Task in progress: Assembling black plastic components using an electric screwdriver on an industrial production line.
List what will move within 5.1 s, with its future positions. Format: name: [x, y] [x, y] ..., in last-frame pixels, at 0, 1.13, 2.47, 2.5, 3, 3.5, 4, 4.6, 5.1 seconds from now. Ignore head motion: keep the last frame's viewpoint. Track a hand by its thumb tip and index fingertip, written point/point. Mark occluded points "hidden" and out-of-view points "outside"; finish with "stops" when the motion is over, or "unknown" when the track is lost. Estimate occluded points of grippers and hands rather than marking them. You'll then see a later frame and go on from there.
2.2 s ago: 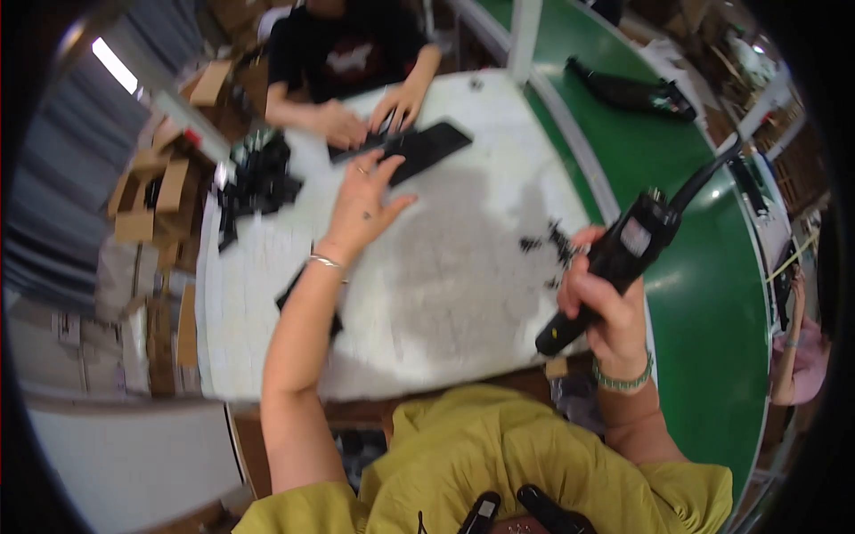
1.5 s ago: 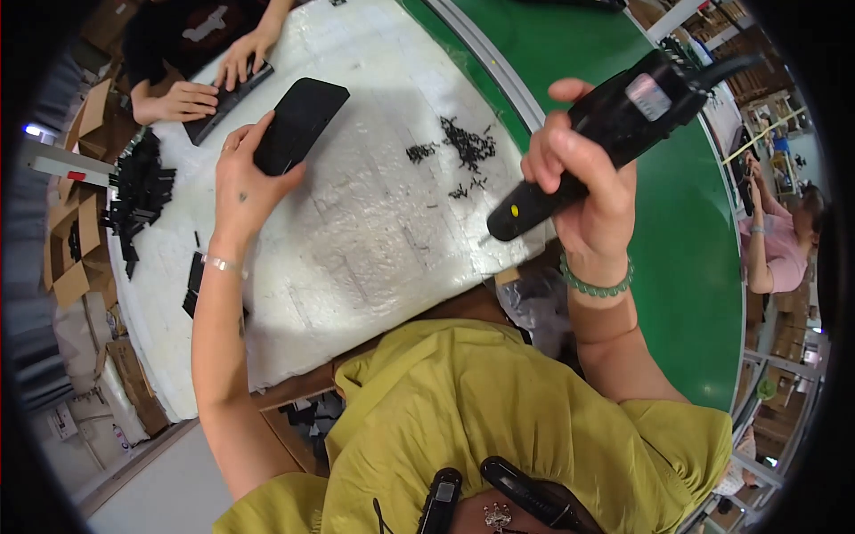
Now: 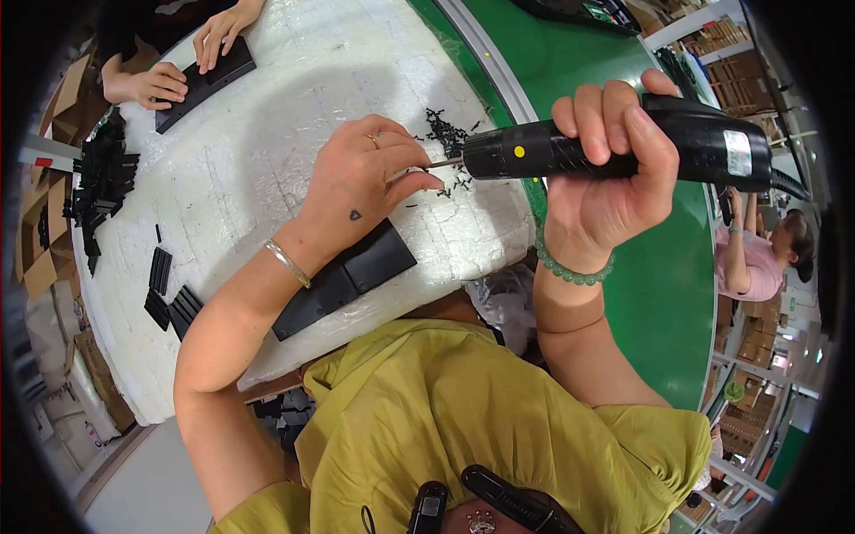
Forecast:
black electric screwdriver: [617, 144] [472, 300] [277, 267] [293, 249] [531, 135] [585, 231] [505, 332] [348, 358] [314, 369]
black plastic panel with spring clamp: [345, 279] [345, 279] [332, 280] [332, 276] [333, 252] [317, 267] stops
left hand: [434, 181]/[420, 163] [349, 224]/[334, 168] [345, 263]/[326, 232] [341, 266]/[322, 234] [341, 248]/[322, 209] [422, 247]/[411, 227] [387, 267]/[383, 231] [334, 251]/[310, 219] [338, 247]/[315, 218]
right hand: [642, 114]/[651, 66] [522, 341]/[566, 223] [260, 289]/[234, 230] [278, 268]/[247, 204] [489, 119]/[502, 86] [633, 216]/[651, 125] [551, 383]/[604, 319] [335, 361]/[323, 306] [289, 368]/[294, 322]

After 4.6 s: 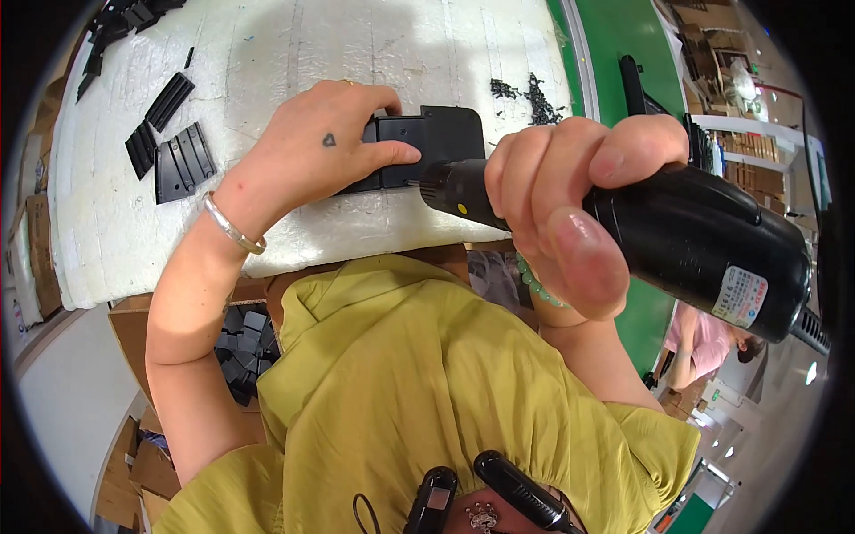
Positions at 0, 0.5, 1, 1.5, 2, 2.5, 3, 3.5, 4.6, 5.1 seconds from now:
black electric screwdriver: [615, 220] [587, 218] [591, 242] [542, 252] [543, 228] [589, 111] [634, 149] [576, 125] [673, 146] [665, 132]
black plastic panel with spring clamp: [394, 152] [394, 152] [391, 149] [389, 150] [392, 147] [505, 42] [517, 107] [132, 123] [84, 214] [84, 214]
black plastic panel with spring clamp: outside outside outside outside outside outside outside outside outside [434, 165]
left hand: [402, 151]/[384, 110] [414, 147]/[396, 110] [412, 146]/[393, 110] [415, 146]/[397, 109] [414, 137]/[398, 99] [466, 57]/[432, 3] outside [104, 203]/[103, 173] [318, 21]/outside [393, 209]/[435, 116]
right hand: [560, 227]/[622, 158] [463, 224]/[544, 160] [440, 226]/[518, 172] [491, 241]/[542, 118] [515, 212]/[551, 108] [513, 120]/[528, 47] [548, 191]/[562, 105] [510, 132]/[507, 53] [661, 117]/[676, 98] [659, 108]/[671, 89]

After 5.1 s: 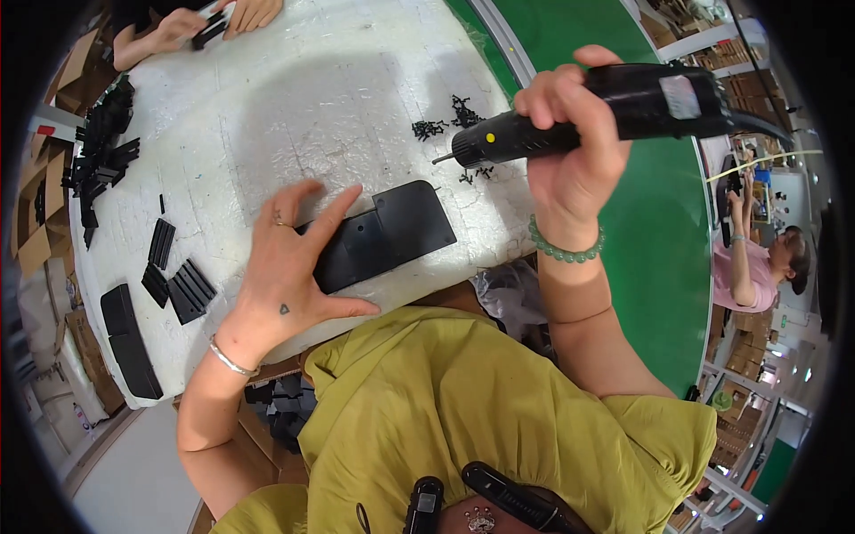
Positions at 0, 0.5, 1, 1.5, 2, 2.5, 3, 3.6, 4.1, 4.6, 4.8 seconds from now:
black electric screwdriver: [590, 111] [632, 196] [542, 320] [481, 237] [422, 239] [449, 192] [578, 105] [652, 158] [676, 195] [543, 315] [457, 349]
left hand: [361, 285]/[360, 197] [411, 209]/[417, 191] [374, 231]/[371, 221] [352, 233]/[331, 180] [373, 233]/[359, 201] [375, 237]/[363, 207] [370, 233]/[355, 191] [458, 171]/[456, 153] [434, 170]/[438, 162] [350, 204]/[335, 145] [357, 237]/[341, 184]
right hand: [569, 87]/[580, 52] [711, 200]/[729, 118] [569, 429]/[674, 372] [458, 230]/[443, 107] [356, 237]/[344, 171] [359, 217]/[362, 150] [539, 90]/[548, 58] [656, 140]/[675, 84] [695, 178]/[717, 101] [556, 318]/[599, 231] [451, 357]/[464, 304]

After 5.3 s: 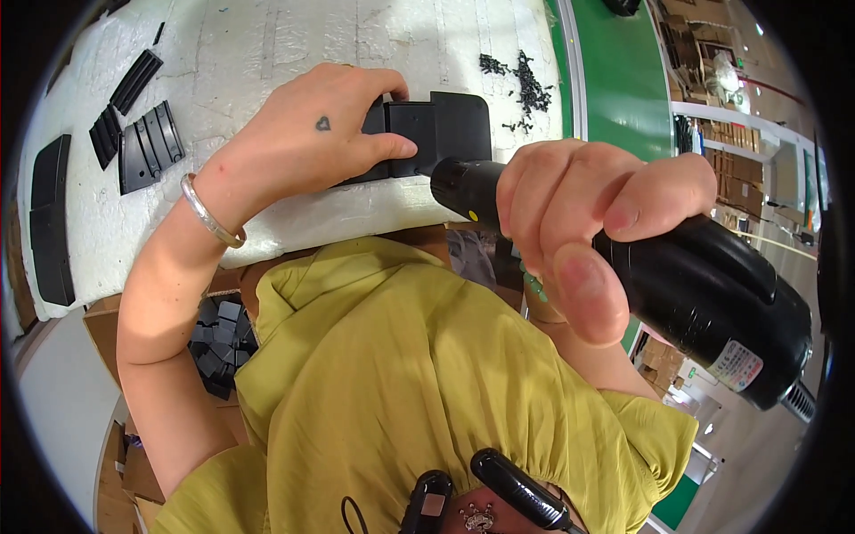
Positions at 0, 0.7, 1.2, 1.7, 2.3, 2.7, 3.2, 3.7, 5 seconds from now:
black electric screwdriver: [625, 254] [665, 179] [608, 140] [587, 114] [459, 23] [435, 6] [360, 115] [340, 128] [323, 80]
black plastic panel with spring clamp: [51, 220] [51, 220] [51, 220] [51, 220] [60, 253] hidden hidden hidden hidden
black plastic panel with spring clamp: [403, 139] [404, 112] [504, 88] [449, 81] [43, 269] hidden hidden hidden hidden
left hand: [398, 141]/[391, 98] [391, 121]/[387, 79] [470, 63]/[454, 31] [316, 188]/[315, 124] [50, 337]/[51, 316] [112, 396]/[99, 393] [457, 275]/[482, 274] [426, 240]/[451, 235] [409, 230]/[445, 237]
right hand: [568, 256]/[651, 201] [676, 173]/[691, 107] [531, 156]/[554, 70] [517, 156]/[518, 44] outside outside [323, 219]/[312, 123] [322, 213]/[311, 133] [287, 164]/[295, 106]

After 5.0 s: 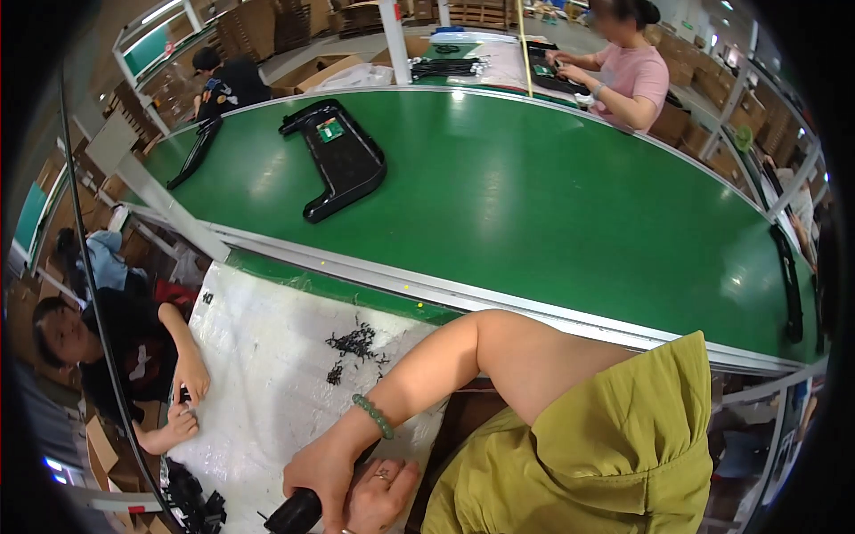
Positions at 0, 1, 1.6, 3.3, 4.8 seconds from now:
black electric screwdriver: [314, 497] [308, 450] stops
left hand: [408, 483]/[420, 468] [435, 466]/[437, 449] [439, 466]/[441, 449] stops
right hand: [337, 527]/[322, 506] [301, 468]/[280, 451] stops

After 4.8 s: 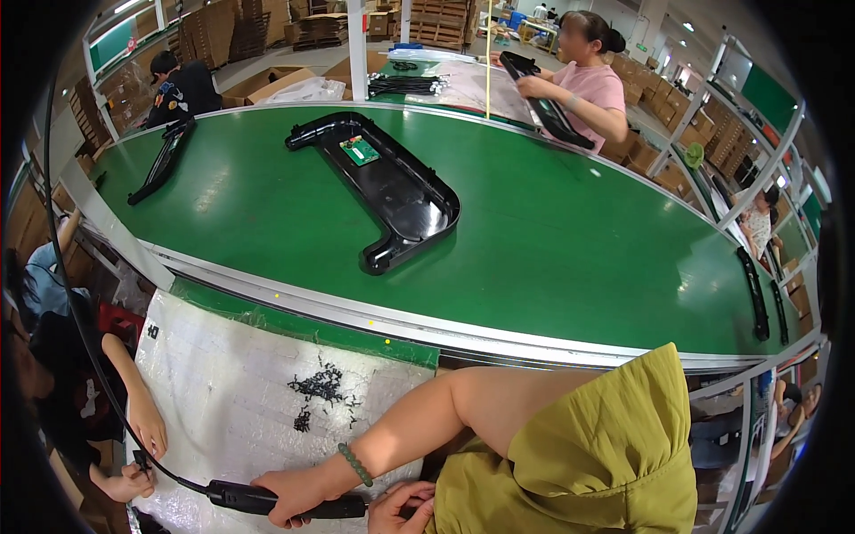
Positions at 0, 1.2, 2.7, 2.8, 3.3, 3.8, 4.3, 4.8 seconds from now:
black electric screwdriver: [286, 503] [289, 509] [283, 506] [282, 506] [282, 506] [284, 507] [285, 510] [257, 478]
left hand: [432, 498]/[431, 485] [437, 507]/[440, 492] [449, 511]/[457, 485] [451, 512]/[459, 485] [465, 507]/[475, 480] [465, 512]/[478, 488] [478, 503]/[493, 479] [463, 503]/[460, 469]
right hand: [282, 524]/[259, 509] [287, 531]/[272, 520] [272, 525]/[257, 513] [273, 527]/[258, 515] [273, 527]/[258, 516] [273, 527]/[260, 516] [272, 529]/[260, 517] [268, 517]/[233, 496]

